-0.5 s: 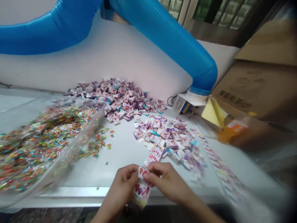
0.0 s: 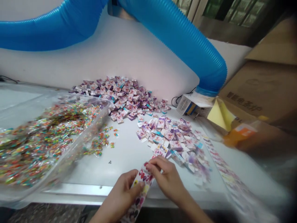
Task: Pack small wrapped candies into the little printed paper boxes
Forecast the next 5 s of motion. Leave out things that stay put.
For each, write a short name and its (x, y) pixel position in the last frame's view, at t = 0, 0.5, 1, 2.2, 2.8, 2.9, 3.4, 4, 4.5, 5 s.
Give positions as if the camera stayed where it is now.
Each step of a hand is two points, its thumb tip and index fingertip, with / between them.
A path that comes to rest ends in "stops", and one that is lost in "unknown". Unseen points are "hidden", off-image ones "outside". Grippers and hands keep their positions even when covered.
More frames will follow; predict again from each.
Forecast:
nail sticker strip: (142, 186) (142, 195) (144, 183) (163, 168) (158, 154) (152, 149) (133, 158) hidden hidden hidden
small printed paper box: hidden hidden hidden (142, 133) (141, 142) (140, 147) (127, 162) (106, 167) (118, 166) (126, 170)
small wrapped candy: hidden hidden hidden hidden hidden (116, 135) (116, 135) (115, 134) (120, 159) hidden
left hand: (149, 180)/(146, 186) (146, 182)/(144, 180) (143, 177)/(146, 176) (134, 142)/(141, 137) (134, 147)/(139, 141) (135, 154)/(139, 145) (127, 172)/(135, 159) (106, 176)/(107, 162) (118, 173)/(120, 158) (126, 177)/(124, 165)
right hand: (148, 166)/(148, 172) (143, 173)/(144, 177) (143, 174)/(144, 171) (167, 167)/(166, 173) (162, 152)/(159, 156) (157, 148)/(155, 151) (135, 159)/(139, 159) (115, 138)/(114, 141) (123, 157)/(121, 161) (130, 164)/(130, 168)

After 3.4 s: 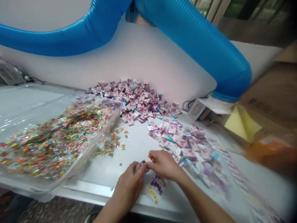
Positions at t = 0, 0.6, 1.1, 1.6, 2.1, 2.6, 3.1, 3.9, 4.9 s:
small printed paper box: (139, 167) (118, 169) (130, 170) (138, 174) (131, 184) (131, 179) (131, 179) (148, 130) hidden
small wrapped candy: (127, 137) (126, 136) (132, 162) hidden hidden hidden hidden hidden hidden
left hand: (138, 177)/(146, 164) (118, 178)/(119, 164) (129, 176)/(132, 162) (137, 182)/(135, 169) (131, 180)/(129, 177) (133, 177)/(132, 176) (132, 177)/(132, 174) (129, 174)/(129, 167) (148, 175)/(144, 159)
right hand: (147, 164)/(151, 164) (126, 140)/(125, 142) (135, 161)/(133, 165) (142, 168)/(141, 173) (134, 185)/(132, 182) (137, 176)/(131, 178) (138, 186)/(131, 179) (157, 135)/(150, 136) (274, 158)/(261, 150)

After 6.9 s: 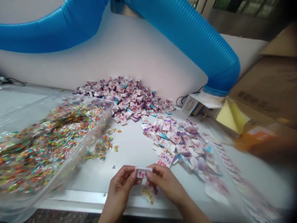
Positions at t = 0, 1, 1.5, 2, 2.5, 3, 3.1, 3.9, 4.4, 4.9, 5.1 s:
nail sticker strip: (143, 173) (161, 170) (157, 177) (150, 178) (146, 169) (137, 175) (135, 176) hidden hidden hidden hidden
small printed paper box: hidden (139, 137) (136, 145) (133, 158) (134, 166) (131, 176) (132, 181) (120, 176) (126, 179) (124, 182) (123, 185)
small wrapped candy: (116, 149) (116, 149) (116, 149) (116, 149) (116, 149) (116, 149) (116, 149) (121, 165) (126, 174) hidden hidden
left hand: (140, 174)/(140, 175) (132, 138)/(140, 134) (132, 149)/(136, 145) (131, 164)/(133, 155) (130, 174)/(130, 171) (132, 183)/(133, 170) (132, 185)/(135, 173) (119, 181)/(119, 171) (128, 180)/(123, 168) (120, 184)/(121, 185) (120, 182)/(117, 181)
right hand: (147, 172)/(145, 174) (164, 166)/(167, 176) (162, 173)/(165, 183) (155, 174)/(156, 183) (151, 167)/(150, 164) (141, 172)/(140, 171) (138, 174)/(138, 171) (123, 161)/(123, 161) (133, 172)/(129, 174) (123, 182)/(124, 186) (123, 188)/(120, 186)

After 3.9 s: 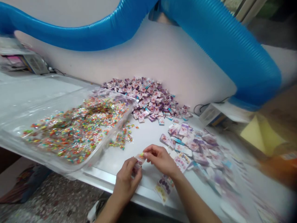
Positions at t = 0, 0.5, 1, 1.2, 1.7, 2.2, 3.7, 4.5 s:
small printed paper box: (137, 166) (141, 170) (140, 172) (140, 174) (139, 170) (139, 170) (162, 120) (162, 120)
small wrapped candy: (142, 156) (145, 165) hidden hidden hidden hidden hidden hidden
left hand: (138, 169)/(139, 161) (146, 171)/(143, 159) (141, 172)/(140, 173) (142, 170)/(137, 169) (142, 172)/(141, 169) (140, 171)/(143, 167) (140, 165)/(137, 160) (164, 179)/(162, 182)
right hand: (144, 153)/(143, 153) (152, 165)/(148, 165) (142, 171)/(142, 175) (145, 176)/(140, 174) (145, 170)/(138, 169) (148, 178)/(139, 167) unknown

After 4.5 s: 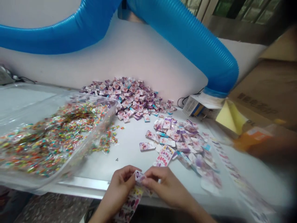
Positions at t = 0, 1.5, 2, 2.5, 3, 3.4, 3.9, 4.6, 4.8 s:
nail sticker strip: (133, 195) (141, 175) (161, 163) (156, 154) (144, 157) (134, 163) hidden hidden hidden
small printed paper box: (147, 146) (147, 146) (147, 145) (139, 156) (135, 165) (133, 167) (119, 167) (131, 167) (133, 169)
small wrapped candy: (122, 128) (122, 128) (122, 128) (122, 128) (122, 128) (122, 128) (121, 130) (131, 160) (132, 162)
left hand: (143, 174)/(143, 177) (137, 169)/(138, 170) (148, 153)/(150, 149) (145, 152)/(143, 153) (137, 168)/(136, 157) (131, 171)/(133, 161) (117, 171)/(115, 162) (131, 168)/(127, 157) (133, 169)/(129, 160)
right hand: (144, 177)/(144, 182) (141, 174)/(141, 169) (165, 163)/(164, 165) (162, 152)/(161, 154) (149, 154)/(149, 156) (136, 161)/(138, 160) (120, 131)/(121, 130) (134, 158)/(133, 161) (136, 162)/(132, 163)

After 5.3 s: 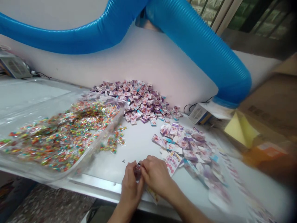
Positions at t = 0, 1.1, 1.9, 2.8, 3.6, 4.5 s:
small printed paper box: (137, 172) (136, 174) (138, 173) (135, 168) (133, 170) (147, 123)
left hand: (141, 173)/(136, 163) (139, 173)/(134, 165) (137, 169)/(134, 171) (136, 165)/(135, 164) (132, 169)/(136, 165) (127, 163)/(125, 156)
right hand: (143, 166)/(142, 169) (141, 167)/(140, 160) (140, 171)/(138, 171) (140, 168)/(134, 165) (143, 178)/(133, 167) (169, 136)/(165, 128)

